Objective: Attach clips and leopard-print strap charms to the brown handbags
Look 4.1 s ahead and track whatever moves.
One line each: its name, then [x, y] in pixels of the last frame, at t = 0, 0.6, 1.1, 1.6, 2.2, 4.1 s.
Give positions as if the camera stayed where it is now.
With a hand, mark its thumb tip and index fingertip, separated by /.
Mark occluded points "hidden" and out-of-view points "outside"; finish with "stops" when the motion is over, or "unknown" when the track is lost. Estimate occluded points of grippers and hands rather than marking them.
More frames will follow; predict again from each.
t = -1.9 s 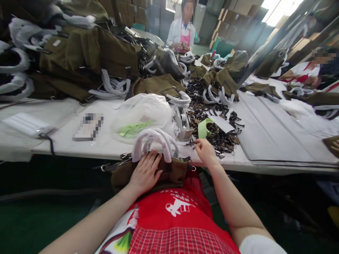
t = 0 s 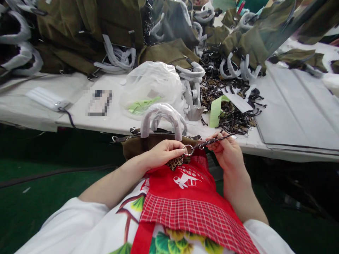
brown handbag with white-wrapped handles: [151, 147] [151, 147] [151, 147] [151, 147] [156, 152] [151, 151]
leopard-print strap charm: [189, 151] [188, 155] [188, 162] [186, 163] [188, 159] [181, 158]
left hand: [189, 152]/[186, 158] [195, 150]/[193, 155] [191, 153]/[193, 159] [188, 148]/[184, 154] [182, 136]/[177, 136] [172, 148]/[169, 154]
right hand: [217, 135]/[216, 138] [200, 156]/[197, 149] [199, 161]/[197, 165] [191, 151]/[187, 156] [184, 147]/[185, 154] [179, 147]/[178, 154]

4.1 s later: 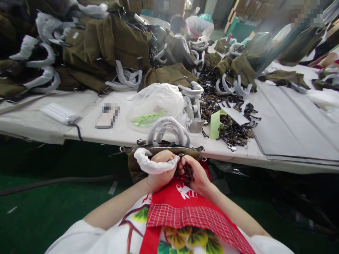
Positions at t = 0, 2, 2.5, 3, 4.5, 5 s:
brown handbag with white-wrapped handles: [159, 162] [161, 164] [195, 83] [281, 13] stops
leopard-print strap charm: [186, 169] [175, 167] [227, 87] hidden hidden hidden
left hand: [178, 159]/[175, 166] [142, 149]/[142, 144] unknown
right hand: [184, 158]/[184, 165] [170, 163]/[170, 155] [229, 49]/[223, 72] [195, 109]/[197, 115] unknown

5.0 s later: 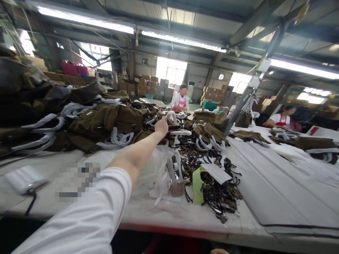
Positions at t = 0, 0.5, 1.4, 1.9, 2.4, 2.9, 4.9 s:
brown handbag with white-wrapped handles: [154, 138] [157, 175] outside outside outside outside [125, 246]
left hand: [170, 122]/[168, 121] [160, 122]/[160, 131] outside [131, 226]/[135, 220] [134, 234]/[138, 227] [125, 232]/[133, 221] [107, 230]/[105, 225]

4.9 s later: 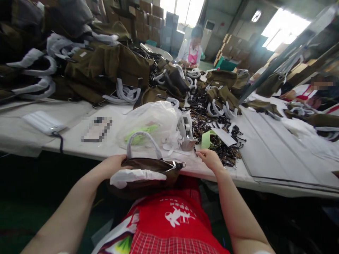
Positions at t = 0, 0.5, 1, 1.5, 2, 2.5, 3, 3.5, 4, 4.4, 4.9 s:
brown handbag with white-wrapped handles: [146, 178] [161, 178] [165, 183] [163, 183] [161, 183] [165, 179] [168, 183] [163, 183] [159, 189] stops
left hand: [131, 168]/[128, 164] [164, 156]/[169, 158] [180, 157]/[180, 161] [176, 155]/[176, 158] [174, 155]/[176, 154] [170, 150]/[177, 153] [161, 181]/[165, 182] [158, 179]/[160, 182] [152, 190]/[156, 182] [154, 191]/[155, 191] [154, 192]/[154, 192]
right hand: [197, 154]/[196, 155] [195, 148]/[194, 150] [200, 147]/[197, 149] [202, 151]/[204, 144] [195, 151]/[194, 152] [179, 155]/[177, 160] [210, 149]/[210, 151] [213, 154]/[211, 157] [165, 186]/[165, 190] [170, 180]/[169, 186] [199, 146]/[196, 148]

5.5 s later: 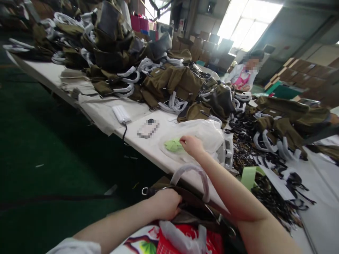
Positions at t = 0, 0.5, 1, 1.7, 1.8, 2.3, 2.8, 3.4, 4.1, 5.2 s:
brown handbag with white-wrapped handles: [188, 205] [182, 206] [181, 203] [178, 198] [179, 201] [185, 203] [186, 207] [185, 206] stops
small light-green tag: hidden hidden [178, 143] [184, 193] hidden hidden hidden hidden hidden hidden
right hand: [182, 143]/[180, 144] [174, 144]/[177, 141] [180, 143]/[179, 145] [190, 196]/[186, 197] [184, 197]/[182, 196] [193, 209]/[194, 213] [189, 196]/[191, 207] [193, 192]/[194, 197] [191, 196]/[187, 204] [171, 205]/[167, 214]

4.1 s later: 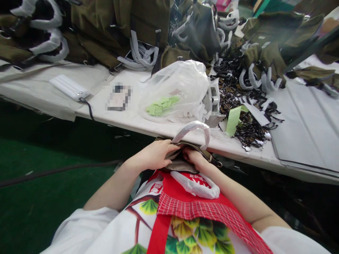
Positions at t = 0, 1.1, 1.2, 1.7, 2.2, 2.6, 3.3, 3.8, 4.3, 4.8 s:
brown handbag with white-wrapped handles: [181, 157] [178, 158] [178, 156] [180, 161] [175, 157] [173, 157] [174, 157] [177, 159] [185, 160] [182, 162]
left hand: [170, 161]/[181, 149] [161, 162]/[178, 150] [162, 157]/[174, 147] [171, 146]/[170, 151] [166, 140]/[171, 143] [165, 140]/[171, 146] [163, 140]/[168, 147] [161, 151]/[164, 150] [159, 150]/[160, 154] [155, 148]/[153, 154]
right hand: [185, 149]/[182, 155] [166, 162]/[165, 169] [168, 158]/[168, 166] [181, 141]/[184, 152] [174, 139]/[176, 146] [171, 142]/[175, 146] [167, 143]/[171, 147] [165, 146]/[167, 151] [166, 148]/[162, 147] [166, 154]/[158, 152]

